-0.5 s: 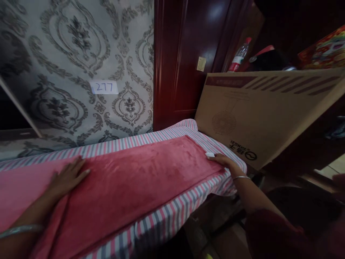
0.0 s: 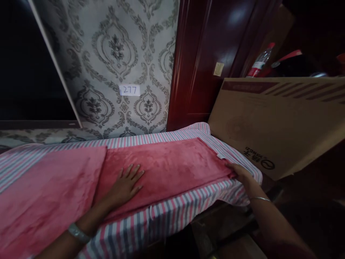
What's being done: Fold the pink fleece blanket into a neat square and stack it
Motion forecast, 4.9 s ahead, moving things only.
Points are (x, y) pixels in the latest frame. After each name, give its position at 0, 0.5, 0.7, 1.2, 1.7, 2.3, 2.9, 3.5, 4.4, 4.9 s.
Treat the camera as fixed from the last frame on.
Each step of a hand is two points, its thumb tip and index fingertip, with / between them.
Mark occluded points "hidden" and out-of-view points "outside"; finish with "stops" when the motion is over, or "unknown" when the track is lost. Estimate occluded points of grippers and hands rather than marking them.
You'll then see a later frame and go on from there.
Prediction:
pink fleece blanket: (124, 180) (114, 184) (110, 185) (110, 186) (106, 189) (105, 188) (99, 188) (99, 184) (105, 181) (102, 188)
left hand: (142, 186)/(145, 172) (137, 165)/(136, 160) (135, 157)/(137, 158) (146, 155)/(141, 148) unknown
right hand: (223, 164)/(225, 167) (179, 152)/(178, 148) (154, 180)/(149, 172) (163, 195)/(154, 188) (126, 198)/(118, 197) (117, 203)/(111, 203) (120, 195)/(114, 191) (160, 190)/(157, 175) (183, 190)/(179, 175) (181, 191)/(177, 177)

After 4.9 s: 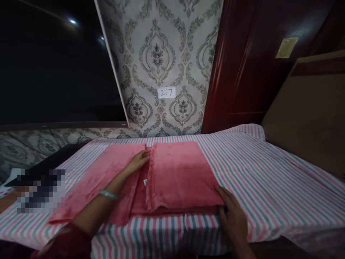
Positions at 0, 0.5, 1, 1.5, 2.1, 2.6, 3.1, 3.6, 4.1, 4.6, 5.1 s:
pink fleece blanket: (143, 178) (144, 175) (147, 172) (153, 170) (156, 171) (148, 175) stops
left hand: (150, 157)/(150, 153) (158, 147)/(153, 141) (159, 147)/(155, 139) (197, 142)/(193, 144) (198, 142)/(197, 144) (174, 146)/(173, 141) (169, 148)/(167, 143) (163, 159)/(160, 151) unknown
right hand: (222, 204)/(215, 186) (223, 205)/(212, 181) (226, 207)/(219, 182) (226, 211)/(219, 182) (227, 209)/(222, 183) (228, 185)/(223, 168) (191, 186)/(189, 171) (162, 210)/(160, 189) (156, 199)/(155, 187) (156, 204)/(154, 188) (154, 205)/(154, 188)

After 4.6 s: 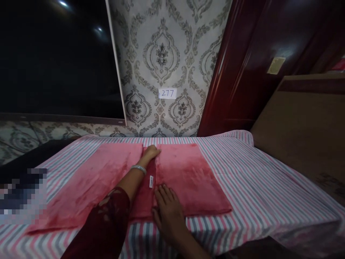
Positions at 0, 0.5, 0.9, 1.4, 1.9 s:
left hand: (160, 151)/(157, 153) (161, 144)/(160, 145) (159, 144)/(160, 143) (176, 155)/(173, 145) (175, 165)/(172, 154)
right hand: (156, 207)/(153, 190) (153, 208)/(153, 190) (159, 201)/(153, 188) (183, 185)/(183, 168) (191, 184)/(189, 171)

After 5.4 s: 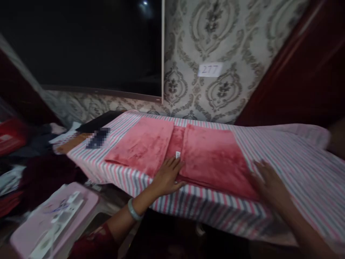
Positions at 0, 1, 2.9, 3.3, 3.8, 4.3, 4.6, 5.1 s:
pink fleece blanket: (175, 153) (175, 153) hidden (189, 147) (203, 155) (209, 155) (212, 155) (218, 154)
left hand: (187, 186)/(185, 164) (160, 155)/(160, 147) unknown

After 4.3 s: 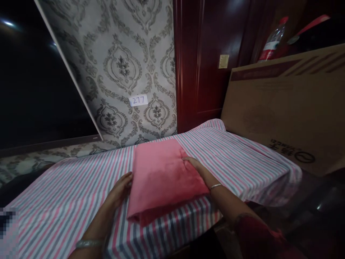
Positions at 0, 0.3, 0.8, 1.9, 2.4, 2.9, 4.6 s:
pink fleece blanket: (163, 177) (165, 176) (166, 174) (165, 173) (133, 199) (135, 199) (147, 184)
left hand: (135, 176)/(133, 172) (137, 182)/(139, 179) (149, 215)/(132, 189) (145, 193)/(134, 180) (84, 219)/(94, 205) (109, 215)/(105, 204) unknown
right hand: (181, 156)/(179, 159) (183, 157)/(178, 162) (186, 167)/(183, 160) (190, 168)/(190, 162) (159, 221)/(165, 194) (174, 152)/(177, 152) (183, 177)/(185, 166)

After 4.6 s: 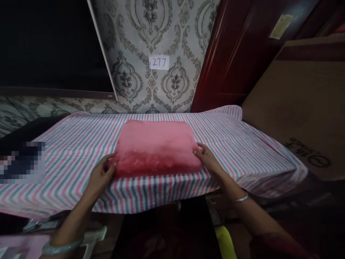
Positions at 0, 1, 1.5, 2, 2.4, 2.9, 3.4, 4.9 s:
right hand: (194, 148)/(195, 140) (196, 164)/(199, 162) (200, 157)/(199, 164) (201, 151)/(202, 149) (165, 119)/(167, 113) (166, 129)/(167, 126) (165, 129)/(167, 126) (194, 149)/(194, 153)

